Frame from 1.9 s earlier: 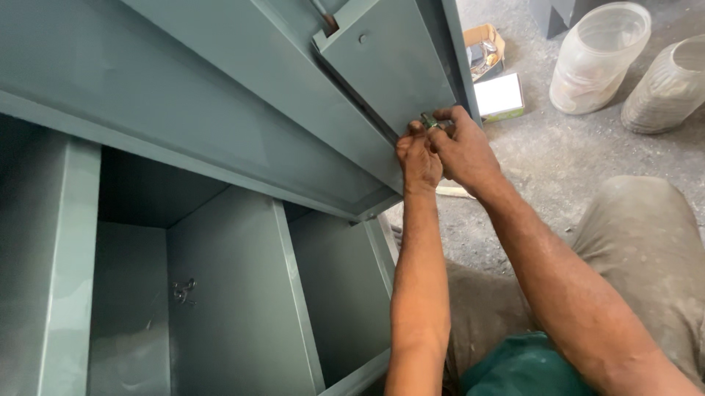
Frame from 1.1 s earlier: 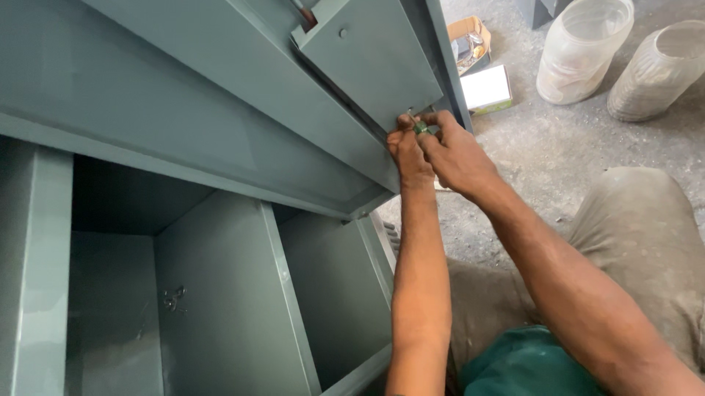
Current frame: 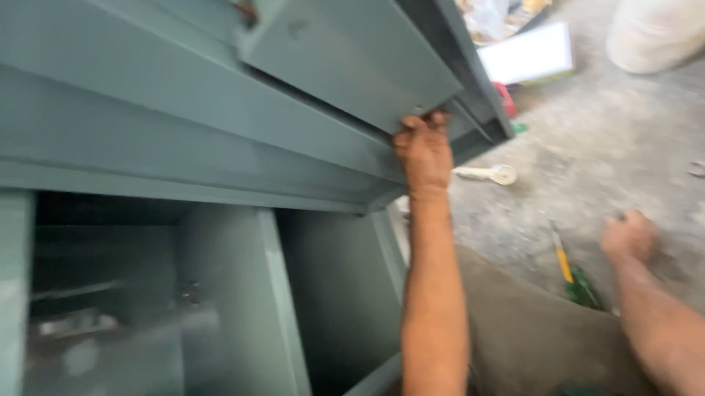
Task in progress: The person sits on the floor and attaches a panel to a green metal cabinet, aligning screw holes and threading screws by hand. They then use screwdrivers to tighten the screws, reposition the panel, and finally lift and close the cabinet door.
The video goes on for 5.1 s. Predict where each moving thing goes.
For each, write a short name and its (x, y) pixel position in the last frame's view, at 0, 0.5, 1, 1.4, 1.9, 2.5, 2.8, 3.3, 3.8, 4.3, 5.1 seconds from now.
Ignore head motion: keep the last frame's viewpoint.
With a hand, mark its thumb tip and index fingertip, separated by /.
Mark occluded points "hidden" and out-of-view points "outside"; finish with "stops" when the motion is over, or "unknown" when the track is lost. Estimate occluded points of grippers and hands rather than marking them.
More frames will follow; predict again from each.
left hand: (425, 115)/(427, 122) (423, 109)/(423, 117) (421, 101)/(428, 108) (415, 102)/(434, 109) (422, 99)/(438, 104) (429, 101)/(440, 112) (432, 103)/(441, 111) (427, 103)/(439, 110) (435, 101)/(444, 110) (440, 105)/(448, 115) (434, 99)/(444, 111)
right hand: (606, 204)/(619, 202) (523, 159)/(523, 149) (430, 116)/(432, 109) (428, 107)/(431, 104) (428, 105)/(432, 102) (427, 105)/(432, 105) (428, 103)/(432, 106) (426, 105)/(431, 105) (423, 106)/(429, 106) (426, 106)/(426, 111) (423, 106)/(425, 105)

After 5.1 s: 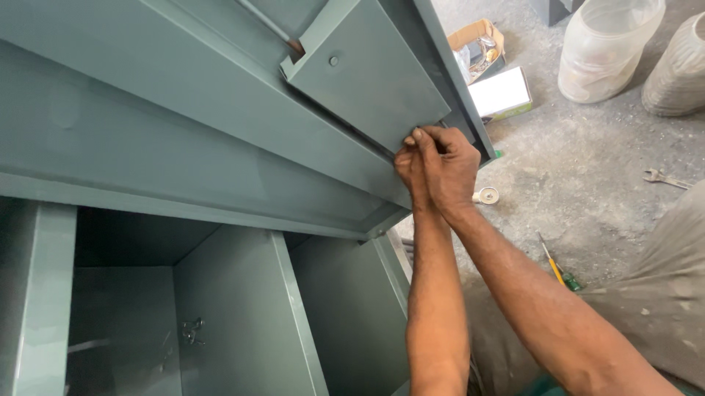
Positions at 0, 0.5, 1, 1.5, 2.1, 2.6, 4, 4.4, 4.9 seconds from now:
left hand: (423, 130)/(433, 140) (422, 130)/(430, 139) (426, 131)/(435, 138) (435, 124)/(434, 142) (428, 133)/(431, 134) (429, 133)/(426, 133) (432, 111)/(446, 114) stops
right hand: (419, 133)/(420, 132) (417, 131)/(420, 135) (418, 128)/(416, 136) (414, 124)/(406, 136) (416, 127)/(412, 138) (419, 124)/(414, 136) (432, 113)/(435, 121) (429, 113)/(435, 117) (433, 113)/(436, 115)

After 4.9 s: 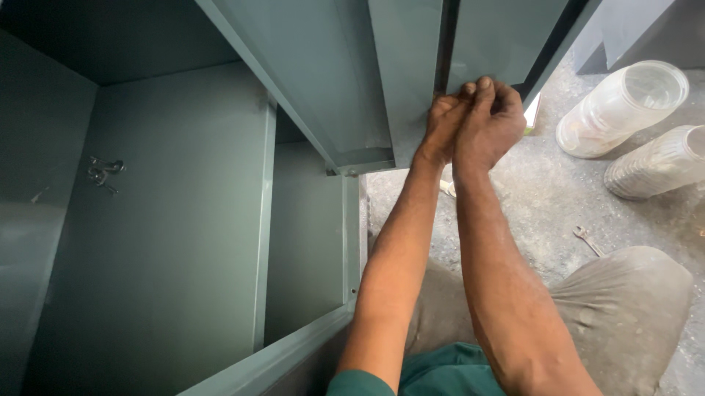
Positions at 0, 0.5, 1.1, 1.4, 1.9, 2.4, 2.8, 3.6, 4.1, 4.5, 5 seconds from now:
screwdriver with yellow shaft and green handle: (475, 276) (475, 276) (475, 276) (475, 276) (475, 276) (475, 276) (475, 276) (475, 276) (475, 276) (493, 245) (478, 184)
left hand: (472, 82)/(485, 97) (480, 87)/(486, 91) (480, 83)/(492, 92) (486, 85)/(493, 93) (487, 85)/(497, 93) (483, 78)/(489, 90) (475, 109)/(475, 110) unknown
right hand: (486, 80)/(484, 85) (487, 81)/(483, 86) (491, 76)/(481, 86) (489, 74)/(477, 88) (494, 66)/(484, 75) (484, 69)/(480, 80) (479, 82)/(468, 93) unknown

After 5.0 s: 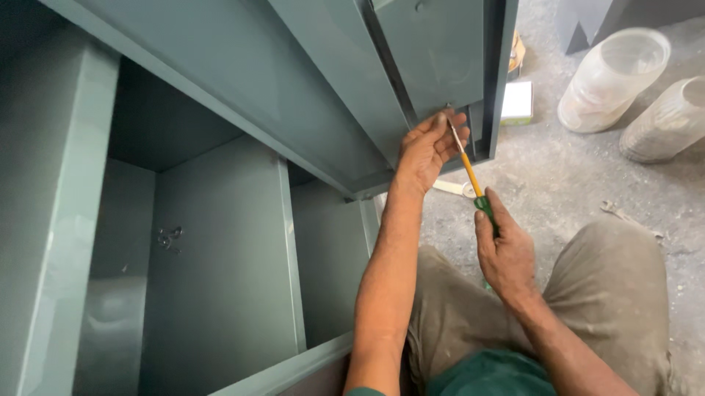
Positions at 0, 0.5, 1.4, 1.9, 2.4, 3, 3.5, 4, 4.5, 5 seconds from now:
screwdriver with yellow shaft and green handle: (475, 185) (467, 187) (469, 177) (474, 174) (482, 171) (479, 168) (479, 167) (475, 179) (512, 118) (500, 114)
left hand: (440, 117)/(451, 112) (446, 115)/(451, 108) (452, 118)/(459, 116) (456, 114)/(469, 112) (459, 110)/(467, 111) (460, 106)/(471, 106) (466, 106)/(475, 110) (460, 111)/(471, 105) (460, 39)/(473, 11) (454, 25)/outside
right hand: (481, 214)/(491, 189) (464, 214)/(474, 189) (473, 199)/(476, 182) (482, 196)/(482, 177) (491, 199)/(507, 171) (496, 194)/(501, 169) (497, 202)/(509, 172) (496, 211)/(511, 176) (552, 162)/(573, 131) (533, 147)/(554, 115)

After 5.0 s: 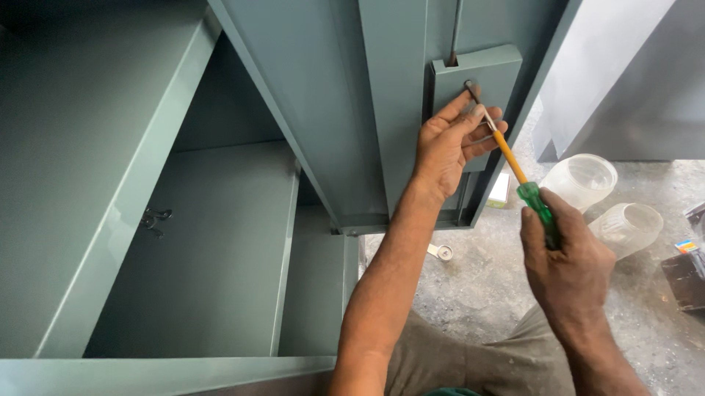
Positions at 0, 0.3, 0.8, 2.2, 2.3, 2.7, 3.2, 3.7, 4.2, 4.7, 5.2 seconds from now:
screwdriver with yellow shaft and green handle: (519, 174) (521, 170) (519, 167) (510, 155) (505, 159) (508, 155) (513, 166) (524, 161) (527, 156) (525, 148) (522, 149)
left hand: (477, 109)/(484, 90) (477, 106)/(486, 89) (473, 106)/(479, 86) (494, 141)/(488, 113) (524, 156)/(514, 133) (513, 143)/(509, 128) (509, 145)/(518, 128) (475, 101)/(483, 87) (476, 96)/(482, 83) (477, 98)/(488, 88) (482, 108)/(494, 101)
right hand: (525, 213)/(544, 193) (527, 214)/(546, 193) (529, 209)/(548, 192) (514, 202)/(522, 174) (510, 201)/(531, 174) (523, 231)/(536, 196) (519, 225)/(538, 210) (534, 207)/(553, 191) (537, 215)/(559, 182) (545, 195)/(553, 160) (542, 196)/(530, 162)

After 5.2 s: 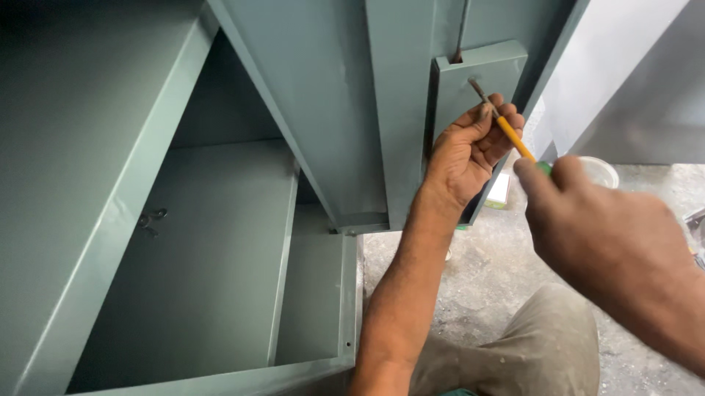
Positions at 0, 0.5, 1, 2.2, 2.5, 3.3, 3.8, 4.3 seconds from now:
screwdriver with yellow shaft and green handle: (528, 154) (521, 154) (520, 157) (469, 241) (467, 242) (468, 232) (479, 237) (478, 234)
small metal screw: hidden hidden hidden (460, 176) (458, 176) (468, 170) (469, 168) (470, 164)
left hand: (485, 110)/(498, 103) (484, 106)/(497, 100) (482, 102)/(494, 97) (455, 187)/(457, 179) (453, 187)/(456, 179) (460, 178)/(462, 175) (461, 184)/(468, 184) (460, 181)/(468, 183)
right hand: (548, 203)/(536, 167) (537, 200)/(530, 170) (538, 201)/(530, 169) (464, 268)/(473, 248) (462, 268)/(470, 248) (461, 264)/(470, 238) (474, 265)/(491, 239) (478, 258)/(485, 230)

